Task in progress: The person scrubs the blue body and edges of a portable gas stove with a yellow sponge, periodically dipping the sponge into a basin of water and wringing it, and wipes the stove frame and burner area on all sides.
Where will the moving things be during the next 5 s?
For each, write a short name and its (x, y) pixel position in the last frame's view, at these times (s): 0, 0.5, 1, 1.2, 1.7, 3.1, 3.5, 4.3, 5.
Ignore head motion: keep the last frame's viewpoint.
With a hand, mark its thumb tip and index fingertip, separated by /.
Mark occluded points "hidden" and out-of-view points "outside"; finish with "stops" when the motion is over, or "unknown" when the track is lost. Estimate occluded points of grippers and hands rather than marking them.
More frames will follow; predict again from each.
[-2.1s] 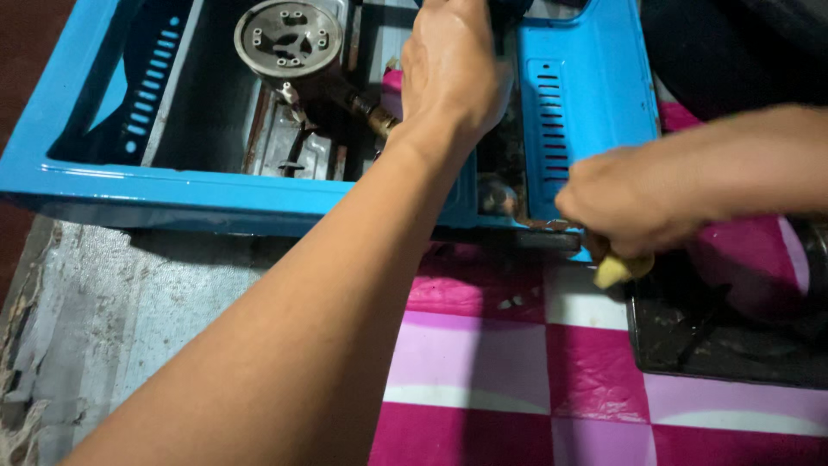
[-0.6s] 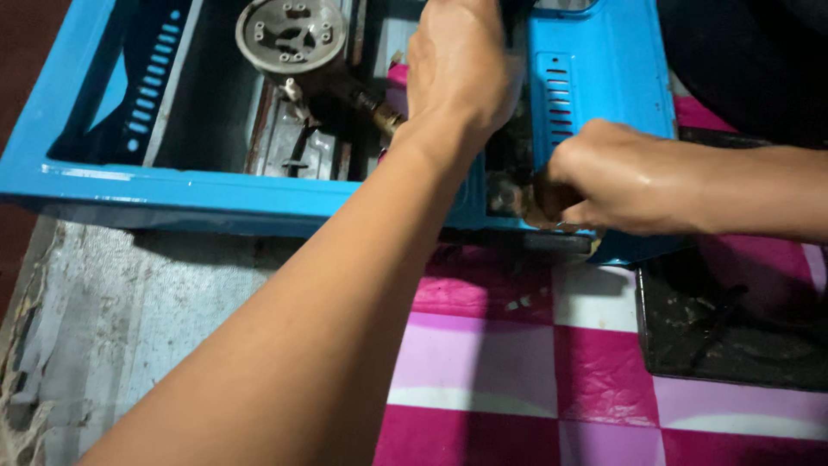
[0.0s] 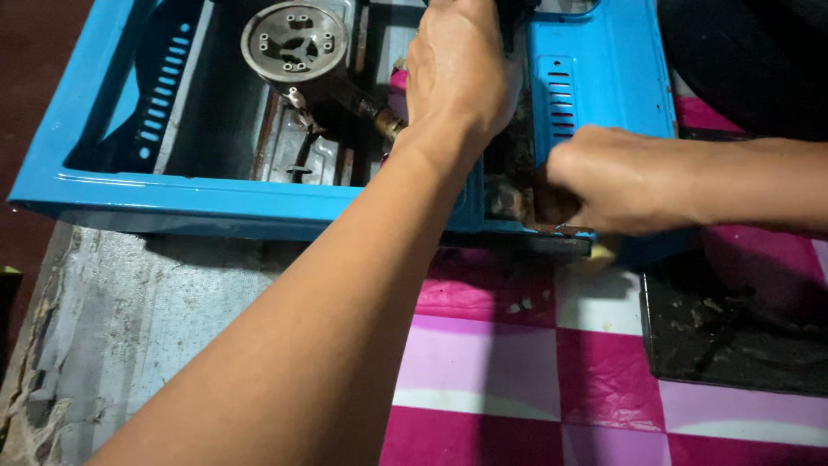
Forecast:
yellow sponge: (599, 246) (609, 246) (617, 265) (621, 266) (619, 242) (620, 259) (624, 261) (597, 250) (592, 61)
left hand: (496, 53)/(487, 6) (494, 57)/(489, 19) (492, 58)/(489, 2) (497, 55)/(492, 5) (496, 52)/(491, 23) (504, 45)/outside (510, 56)/outside (500, 53)/outside (502, 51)/outside
right hand: (579, 228)/(584, 213) (565, 234)/(581, 202) (618, 246)/(613, 225) (633, 232)/(618, 224) (658, 238)/(623, 215) (602, 251)/(607, 216) (642, 232)/(636, 220) (603, 215)/(601, 206) (594, 59)/(563, 30)

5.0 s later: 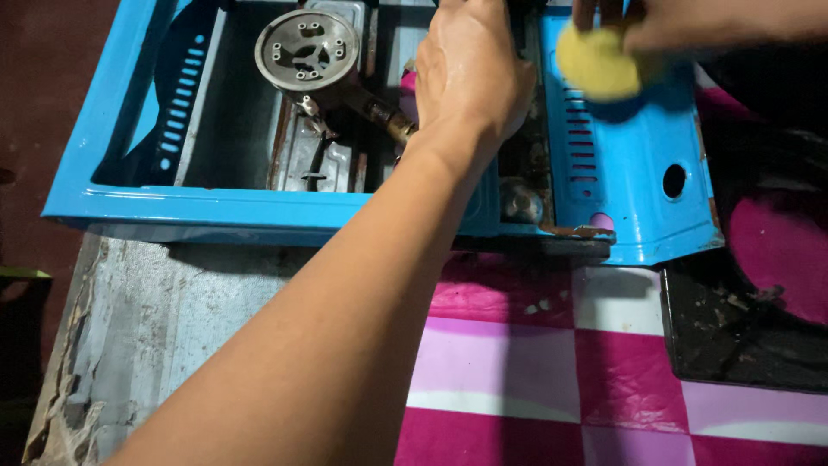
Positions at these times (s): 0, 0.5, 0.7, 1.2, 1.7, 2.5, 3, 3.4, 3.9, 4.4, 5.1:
yellow sponge: (602, 61) (591, 207) (594, 221) (554, 19) (533, 20) (518, 5) outside (513, 4) outside (500, 162) (526, 22)
blue portable gas stove: (360, 84) (360, 81) (358, 84) (361, 81) (365, 86) (373, 87) (368, 95) (367, 94) (375, 84) (381, 91) (373, 80)
left hand: (509, 56)/(502, 3) (511, 62)/outside (507, 64)/outside (512, 54)/outside (509, 58)/outside (521, 73)/outside (516, 66)/(496, 4) (494, 9)/outside (429, 0)/(453, 15) (423, 7)/(437, 29) (509, 49)/(468, 17)
right hand: (604, 59)/(571, 32) (627, 200)/(615, 178) (627, 213)/(601, 184) (568, 31)/outside (554, 38)/(537, 12) (503, 7)/outside (506, 16)/outside (511, 69)/(492, 41) outside (561, 159)/(518, 146) (549, 27)/outside

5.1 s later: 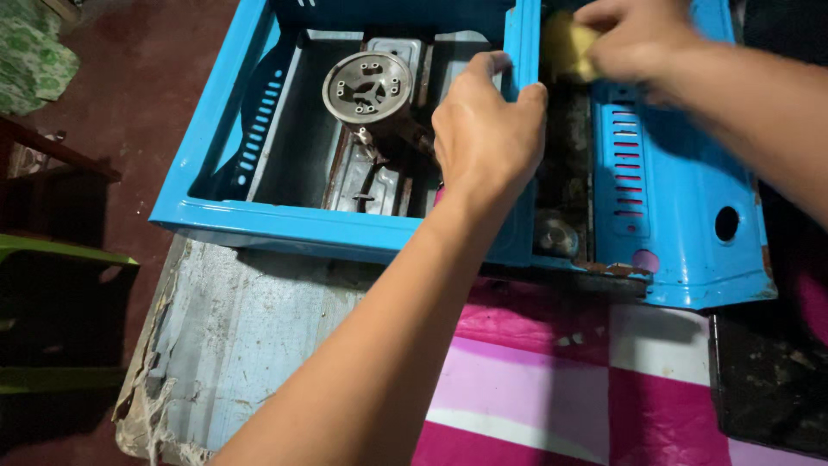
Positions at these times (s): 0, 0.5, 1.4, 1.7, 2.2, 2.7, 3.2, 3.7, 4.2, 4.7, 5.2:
yellow sponge: (569, 49) (582, 37) (608, 12) (550, 58) (561, 46) (569, 7) (573, 40) (578, 77) (572, 178) (568, 169) (569, 169)
blue portable gas stove: (409, 119) (413, 116) (408, 113) (410, 109) (410, 112) (411, 117) (410, 114) (404, 117) (408, 122) (417, 119) (424, 100)
left hand: (535, 88)/(499, 58) (542, 82)/(501, 53) (539, 88)/(500, 62) (544, 86)/(504, 57) (544, 84)/(502, 53) (544, 90)/(505, 60) (545, 89)/(506, 57) (539, 92)/(497, 60) (543, 100)/(508, 68) (546, 117)/(507, 105) (554, 120)/(505, 118)
right hand: (594, 53)/(582, 20) (572, 76)/(577, 66) (614, 16)/(615, 3) (563, 46)/(557, 50) (587, 30)/(573, 19) (567, 32)/(578, 2) (575, 54)/(569, 49) (604, 65)/(574, 52) (597, 185)/(573, 166) (583, 175)/(550, 174) (584, 169)/(550, 174)

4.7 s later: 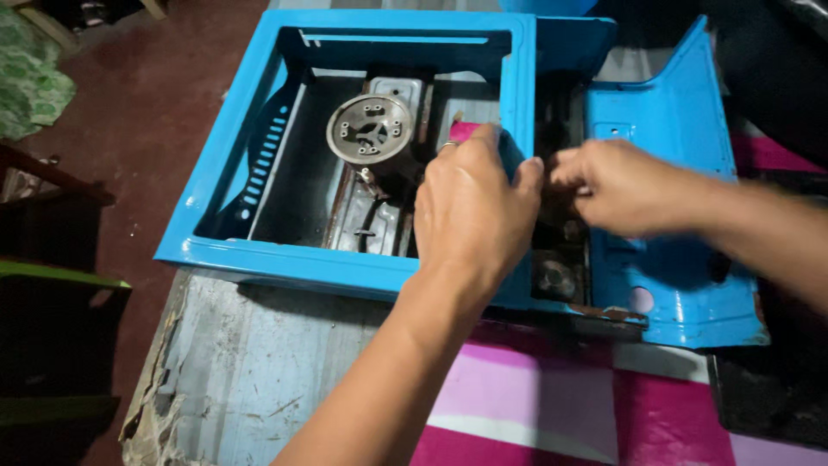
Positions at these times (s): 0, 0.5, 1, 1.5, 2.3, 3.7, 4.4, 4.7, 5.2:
yellow sponge: (559, 201) (560, 202) (584, 212) (602, 159) (631, 290) (632, 200) (632, 255) (641, 254) (635, 201)
blue portable gas stove: (408, 157) (415, 139) (412, 144) (412, 146) (408, 150) (411, 160) (411, 156) stops
left hand: (537, 158)/(498, 144) (545, 162)/(496, 157) (541, 164)/(494, 164) (541, 168)/(498, 171) (536, 167)/(492, 171) (487, 182)/(447, 174) (489, 184)/(446, 170) (490, 185)/(447, 176) (491, 187)/(449, 177)
right hand: (574, 207)/(541, 204) (575, 203)/(540, 206) (609, 210)/(588, 208) (643, 169)/(622, 144) (624, 299)/(621, 303) (654, 187)/(643, 193) (627, 264)/(596, 234) (648, 262)/(616, 244) (624, 196)/(606, 183)

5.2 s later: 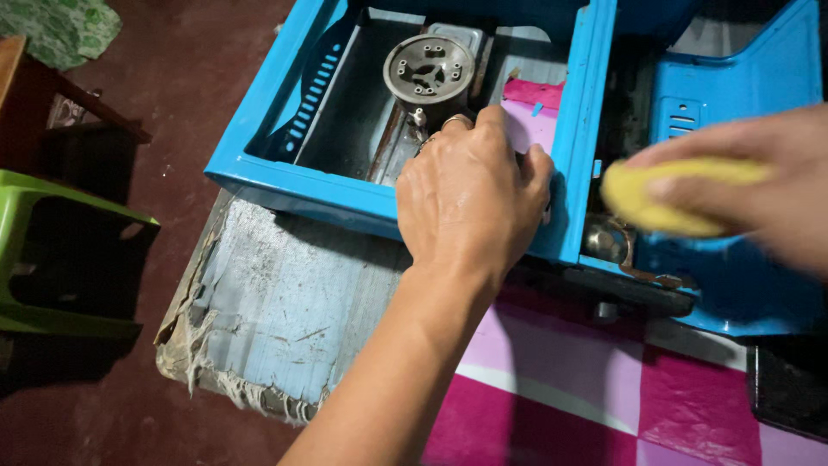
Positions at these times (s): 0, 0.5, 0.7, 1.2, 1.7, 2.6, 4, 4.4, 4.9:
yellow sponge: (673, 194) (650, 207) (629, 221) (682, 245) (650, 259) (670, 221) outside outside outside
blue portable gas stove: (467, 109) (461, 109) (462, 110) (464, 112) (470, 110) (467, 116) (691, 10) stops
right hand: (663, 187)/(645, 173) (615, 195)/(634, 139) (607, 228)/(645, 175) (676, 254)/(654, 208) (667, 266)/(636, 241) (682, 223)/(697, 198) outside outside outside

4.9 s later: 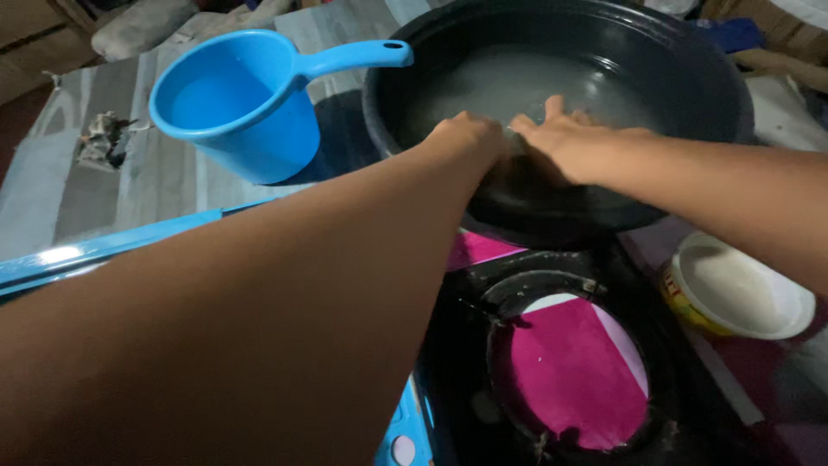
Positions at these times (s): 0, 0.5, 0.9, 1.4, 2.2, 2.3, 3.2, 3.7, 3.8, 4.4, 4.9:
yellow sponge: (520, 155) (533, 134) (532, 161) (545, 142) (566, 136) (560, 138) (526, 41) (559, 70) (551, 88) (544, 33) (551, 95)
left hand: (501, 158)/(498, 171) (542, 133)/(556, 150) (496, 127)/(497, 142) (478, 109)/(466, 111) (479, 108)/(463, 108) (473, 137)/(459, 128) (497, 53)/(517, 70) (556, 27)/(560, 52) (546, 46)/(544, 68) (528, 72)/(526, 91) (533, 67)/(528, 86)
right hand: (529, 141)/(548, 130) (554, 150)/(536, 149) (532, 142)/(553, 145) (551, 112)/(530, 129) (539, 116)/(534, 117) (540, 127)/(538, 130) (493, 55)/(490, 76) (546, 115)/(553, 114) (560, 121)/(570, 115) (532, 57)/(505, 44) (548, 68)/(546, 99)

